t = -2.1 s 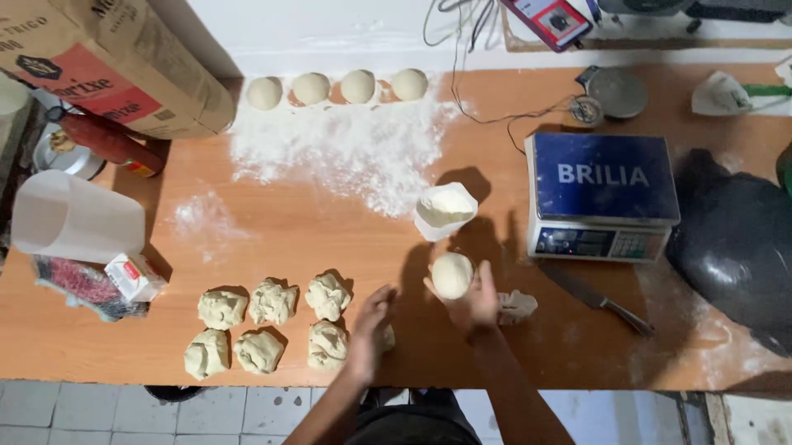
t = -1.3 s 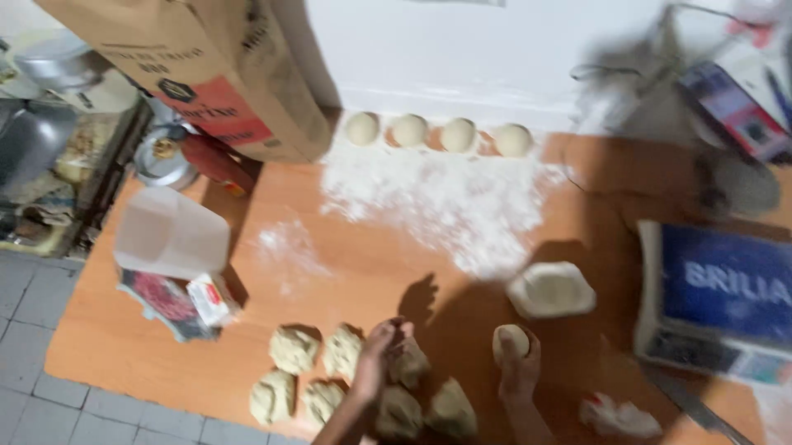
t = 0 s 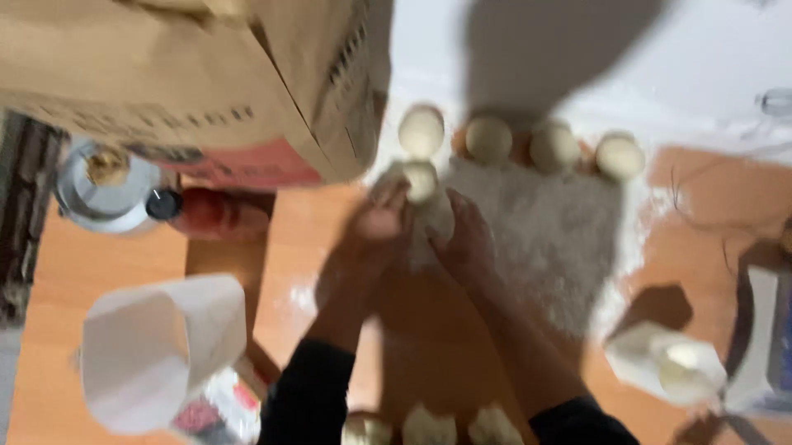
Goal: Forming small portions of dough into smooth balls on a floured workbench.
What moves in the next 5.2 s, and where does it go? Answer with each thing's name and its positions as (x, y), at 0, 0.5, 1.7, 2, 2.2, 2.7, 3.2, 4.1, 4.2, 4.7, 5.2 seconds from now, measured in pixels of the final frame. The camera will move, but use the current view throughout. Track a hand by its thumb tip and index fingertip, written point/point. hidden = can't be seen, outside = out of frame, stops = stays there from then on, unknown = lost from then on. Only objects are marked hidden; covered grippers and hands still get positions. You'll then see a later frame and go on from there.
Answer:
pale dough portion: (428, 428) (411, 438) outside outside outside outside outside outside outside outside outside
left hand: (405, 228)/(402, 206) (372, 372)/(371, 355) outside outside outside outside outside outside outside outside outside
right hand: (427, 227)/(443, 195) outside/(407, 422) outside outside outside outside outside outside outside outside outside

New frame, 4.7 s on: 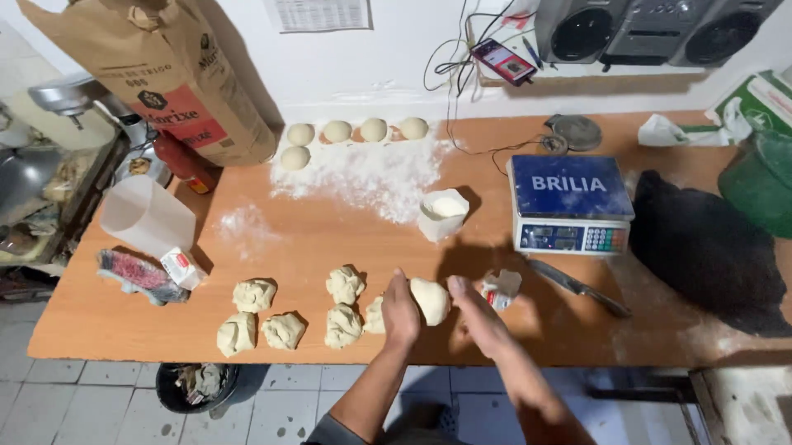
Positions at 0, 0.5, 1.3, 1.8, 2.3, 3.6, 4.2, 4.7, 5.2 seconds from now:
pale dough portion: (428, 300) (429, 301) (399, 295) (359, 294) (367, 276) (435, 286) (402, 299) (351, 310) (371, 316)
left hand: (400, 276)/(420, 291) (402, 280)/(420, 288) (371, 274)/(385, 265) (346, 272)/(375, 265) (332, 232)/(383, 210) (368, 252)/(421, 216) (337, 262)/(404, 237) (298, 243)/(370, 218) (327, 255)/(396, 235)
right hand: (456, 283)/(446, 280) (450, 277)/(447, 274) (406, 284)/(423, 267) (345, 310)/(366, 272) (335, 327)/(376, 253) (407, 326)/(445, 240) (363, 339)/(410, 253) (302, 380)/(366, 275) (321, 377)/(377, 268)

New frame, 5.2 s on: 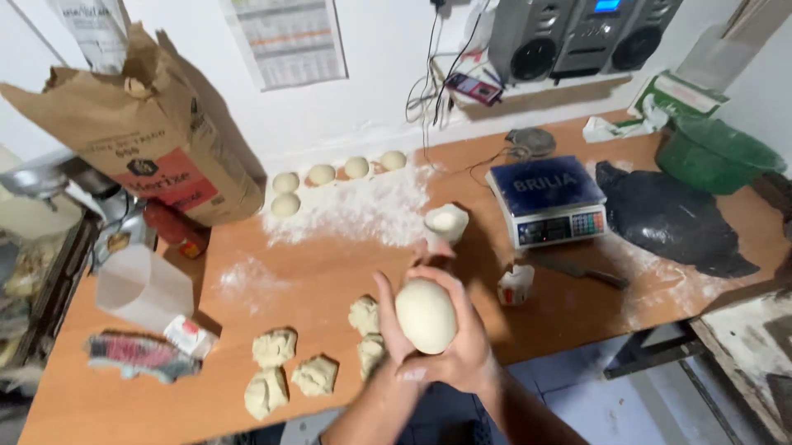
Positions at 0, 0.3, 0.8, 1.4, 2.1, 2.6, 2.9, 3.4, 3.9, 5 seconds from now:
pale dough portion: (426, 315) (460, 297) (512, 276) (512, 276) (471, 297) (458, 317) (433, 302) (357, 247) (322, 199) (323, 207)
left hand: (372, 271)/(426, 244) (405, 262)/(452, 231) (448, 272)/(482, 244) (445, 260)/(483, 229) (448, 258)/(469, 264) (363, 365)/(359, 352) (382, 338)/(375, 327) (328, 265)/(344, 259) (313, 348)/(310, 340) (302, 237)/(290, 214)
right hand: (401, 375)/(424, 271) (442, 357)/(457, 257) (502, 311)/(507, 233) (503, 312)/(502, 237) (447, 318)/(471, 269) (450, 333)/(469, 301) (426, 298)/(430, 285) (347, 253)/(354, 230) (319, 213)/(325, 186) (352, 241)/(351, 230)

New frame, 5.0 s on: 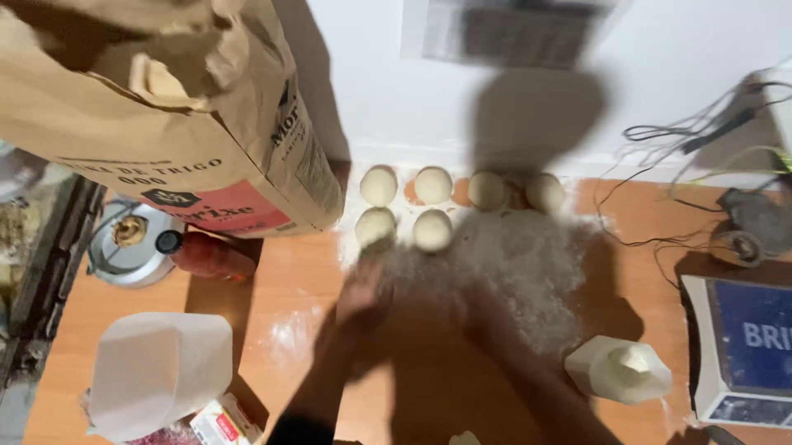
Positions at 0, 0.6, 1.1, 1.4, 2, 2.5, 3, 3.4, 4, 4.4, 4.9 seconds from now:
left hand: (394, 289)/(384, 248) outside outside outside outside outside outside outside outside outside outside
right hand: (458, 304)/(460, 285) outside outside outside outside outside outside outside outside outside outside

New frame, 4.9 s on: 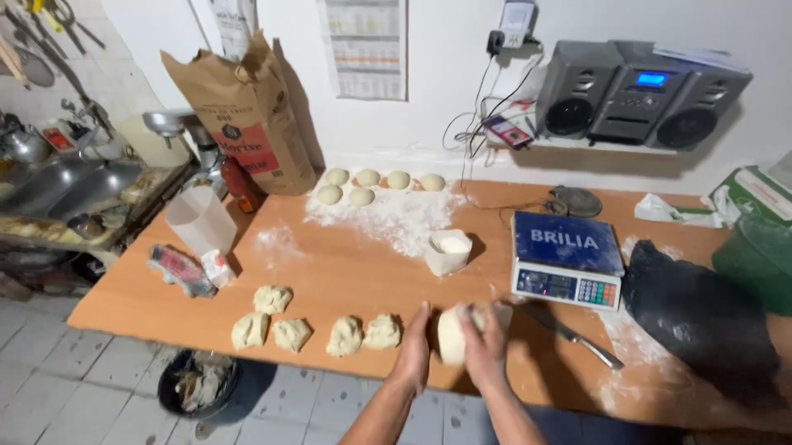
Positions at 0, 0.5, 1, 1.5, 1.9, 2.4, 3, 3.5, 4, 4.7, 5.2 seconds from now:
pale dough portion: (454, 334) (411, 326) (391, 343) (433, 329) (433, 317) (422, 331) (384, 362) (390, 353) (432, 354) (523, 339) (505, 330)
left hand: (422, 303)/(446, 306) (376, 300)/(398, 300) (350, 316)/(364, 308) (403, 324)/(426, 316) (392, 290)/(432, 273) (361, 290)/(398, 262) (322, 306)/(372, 272) (356, 337)/(402, 317) (371, 303)/(426, 284) (460, 302)/(506, 283) (448, 279)/(494, 257)
right hand: (450, 311)/(453, 311) (413, 309)/(420, 306) (402, 320)/(405, 322) (444, 311)/(440, 297) (414, 345)/(450, 284) (401, 369)/(431, 295) (359, 427)/(404, 329) (360, 383)/(412, 308) (407, 397)/(439, 319) (502, 374)/(523, 303) (495, 385)/(515, 301)

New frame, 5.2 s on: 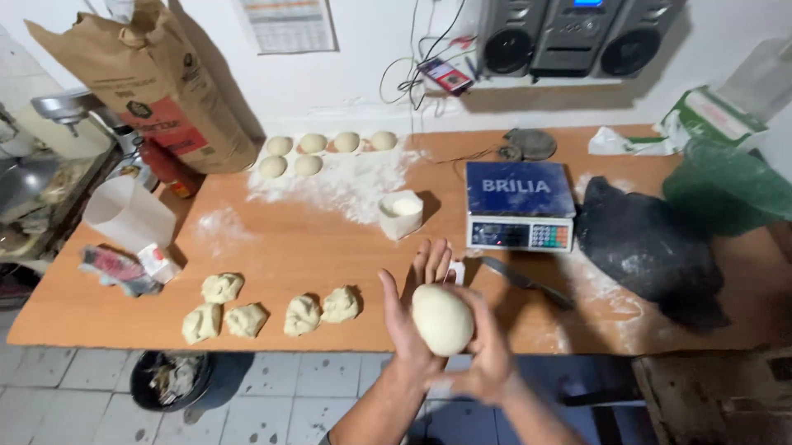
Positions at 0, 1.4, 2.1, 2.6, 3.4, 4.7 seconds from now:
pale dough portion: (442, 319) (352, 363) (390, 335) (428, 325) (386, 359) (334, 369)
left hand: (379, 273)/(429, 240) (302, 332)/(357, 295) (338, 295)/(390, 263) (360, 291)/(405, 258) (325, 304)/(372, 273) (279, 317)/(330, 282)
right hand: (430, 382)/(451, 286) (319, 397)/(366, 303) (369, 386)/(402, 294) (404, 366)/(423, 290) (361, 420)/(394, 316) (294, 433)/(343, 329)

